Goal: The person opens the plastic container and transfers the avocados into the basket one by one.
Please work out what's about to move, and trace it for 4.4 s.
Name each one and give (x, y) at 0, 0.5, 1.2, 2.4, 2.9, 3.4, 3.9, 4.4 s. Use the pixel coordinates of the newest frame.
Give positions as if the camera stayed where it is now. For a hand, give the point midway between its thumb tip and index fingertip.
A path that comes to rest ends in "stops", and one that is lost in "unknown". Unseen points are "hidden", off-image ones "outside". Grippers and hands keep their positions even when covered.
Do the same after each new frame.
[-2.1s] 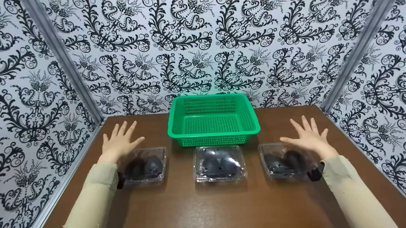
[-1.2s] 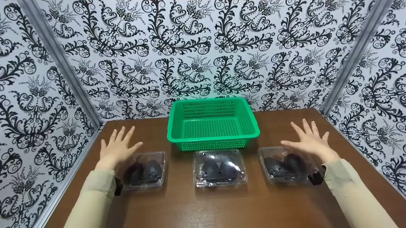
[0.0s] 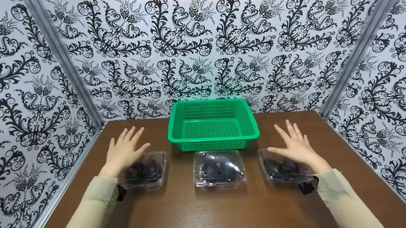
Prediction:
left hand: (147, 136) (167, 142) (196, 160) (204, 173) stops
right hand: (273, 138) (260, 144) (226, 172) (213, 175) (212, 176) unknown

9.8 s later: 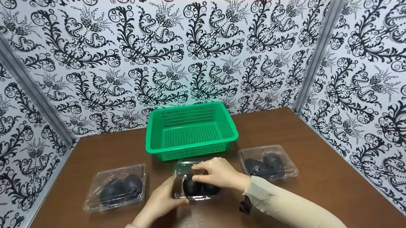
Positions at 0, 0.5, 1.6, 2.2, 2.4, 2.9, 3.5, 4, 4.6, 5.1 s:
dark avocado: (211, 187) (211, 187) (210, 190) (210, 194) (207, 196) (194, 197) (183, 194) (183, 194) (184, 193) (186, 193)
left hand: (187, 187) (185, 189) (179, 189) (176, 184) (174, 183) (167, 178) stops
right hand: (193, 175) (197, 180) (205, 154) (215, 146) (220, 143) (230, 148) (236, 162) (235, 169) (238, 170) (232, 170)

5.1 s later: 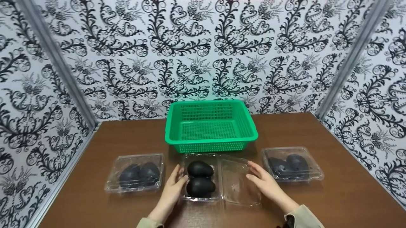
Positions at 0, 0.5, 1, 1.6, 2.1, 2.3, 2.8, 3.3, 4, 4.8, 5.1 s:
right hand: (249, 170) (244, 168) (241, 166) (228, 166) (207, 181) (203, 184) (199, 186) (198, 186) (197, 188) (199, 186) (200, 185)

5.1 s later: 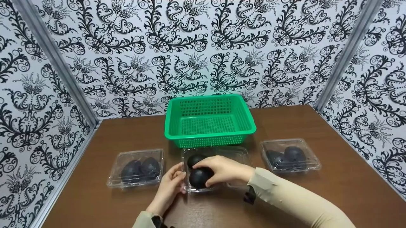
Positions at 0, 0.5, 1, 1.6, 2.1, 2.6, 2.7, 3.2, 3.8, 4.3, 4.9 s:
dark avocado: (203, 177) (204, 174) (208, 170) (211, 163) (211, 157) (216, 148) (218, 146) (223, 138) (228, 129) (227, 122) (228, 114)
right hand: (201, 178) (204, 174) (207, 171) (210, 165) (210, 157) (215, 149) (216, 148) (222, 139) (227, 130) (226, 124) (227, 116)

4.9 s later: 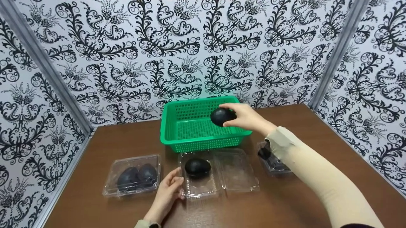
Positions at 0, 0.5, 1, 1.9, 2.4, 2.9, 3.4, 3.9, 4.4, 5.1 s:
dark avocado: (223, 117) (224, 114) (222, 113) (224, 117) (226, 120) (224, 123) (224, 125) stops
right hand: (222, 118) (223, 114) (222, 113) (224, 116) (225, 120) (224, 123) (224, 125) (222, 126) (222, 127) (223, 129)

